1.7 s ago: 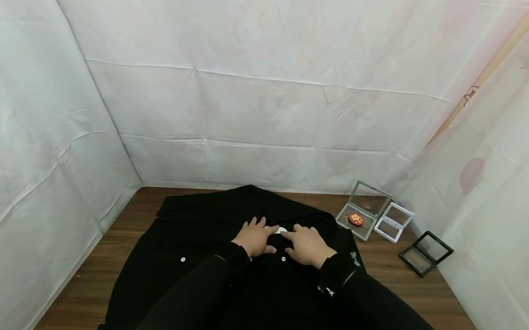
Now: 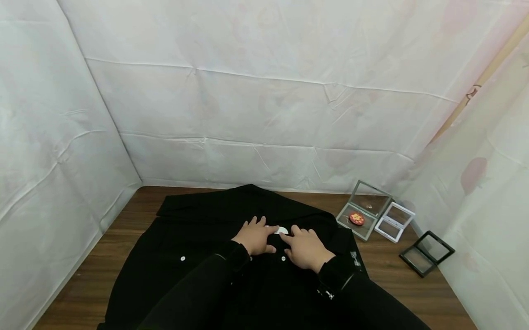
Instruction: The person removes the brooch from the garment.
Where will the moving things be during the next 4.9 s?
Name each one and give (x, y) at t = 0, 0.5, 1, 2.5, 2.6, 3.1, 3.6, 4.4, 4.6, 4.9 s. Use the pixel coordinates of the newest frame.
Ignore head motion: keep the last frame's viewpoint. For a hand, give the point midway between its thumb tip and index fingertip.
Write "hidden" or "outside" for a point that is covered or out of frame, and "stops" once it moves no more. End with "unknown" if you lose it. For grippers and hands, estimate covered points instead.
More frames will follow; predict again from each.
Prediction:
right hand: (281, 246) (281, 246) (282, 246) (281, 244) (281, 244) (282, 231) (282, 230) (280, 232) stops

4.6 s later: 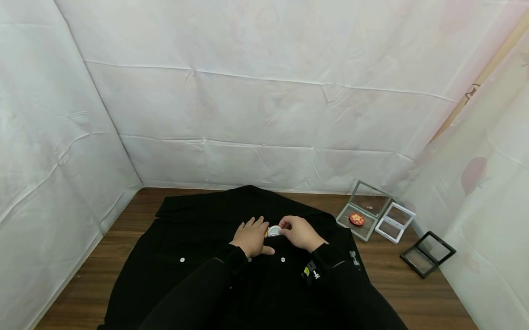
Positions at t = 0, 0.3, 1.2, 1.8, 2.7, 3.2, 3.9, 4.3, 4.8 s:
round orange brooch with white back: (275, 231) (273, 231) (274, 224) (277, 220) (274, 263) (276, 266) (272, 249) (277, 249) (278, 250)
right hand: (278, 233) (276, 232) (276, 225) (281, 222) (276, 263) (275, 263) (273, 252) (276, 253) (276, 255)

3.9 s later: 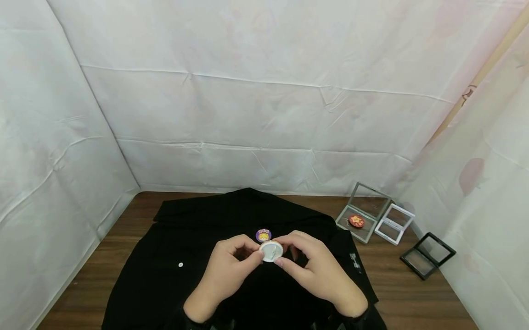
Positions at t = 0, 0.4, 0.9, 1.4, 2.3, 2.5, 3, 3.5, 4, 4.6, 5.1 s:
round orange brooch with white back: (271, 251) (277, 251) (277, 253) (276, 254) (274, 252) (275, 251) (275, 251) (278, 261) (279, 267) (310, 246) (360, 221)
left hand: (262, 257) (267, 259) (268, 260) (268, 262) (266, 258) (266, 258) (266, 258) (268, 261) (273, 267) (255, 260) (238, 260)
right hand: (272, 255) (275, 255) (276, 257) (275, 257) (274, 255) (273, 254) (274, 253) (278, 261) (277, 275) (304, 251) (361, 226)

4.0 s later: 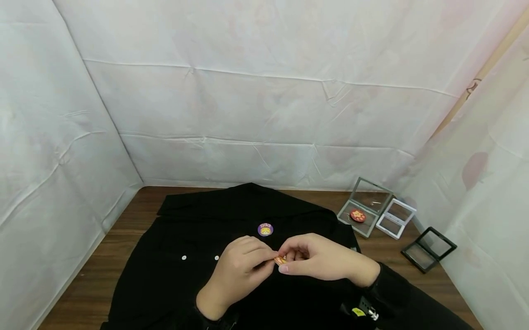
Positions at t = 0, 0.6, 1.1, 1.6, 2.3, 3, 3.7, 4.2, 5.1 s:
round orange brooch with white back: (281, 260) (311, 240) (361, 216) (388, 223) hidden hidden hidden hidden hidden
left hand: (275, 259) (257, 254) (241, 254) (236, 259) stops
right hand: (278, 268) (306, 245) (362, 221) (390, 230) (389, 232) (390, 231) (389, 229) (390, 229) (377, 225)

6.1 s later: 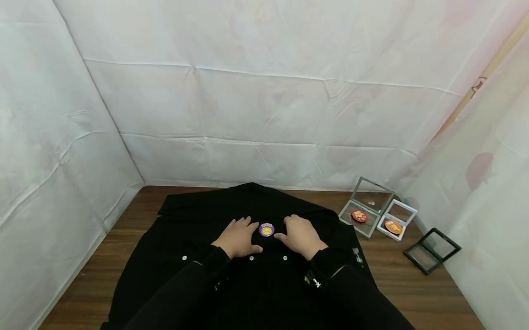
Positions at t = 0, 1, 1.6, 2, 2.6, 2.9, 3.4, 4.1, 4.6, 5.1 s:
round purple and yellow brooch with white back: (266, 230) (266, 230) (266, 226) (265, 223) (270, 214) (270, 215) (268, 217) stops
right hand: (280, 232) (271, 232) (267, 231) (267, 227) (269, 219) (272, 216) (270, 222) (270, 224) (269, 228) (267, 231)

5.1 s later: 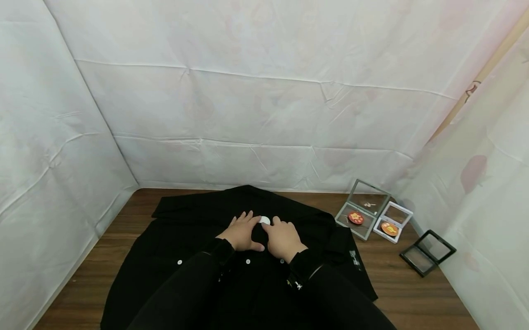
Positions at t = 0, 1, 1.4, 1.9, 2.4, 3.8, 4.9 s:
right hand: (264, 234) (264, 234) (263, 234) (262, 234) (260, 234) (268, 220) (263, 221)

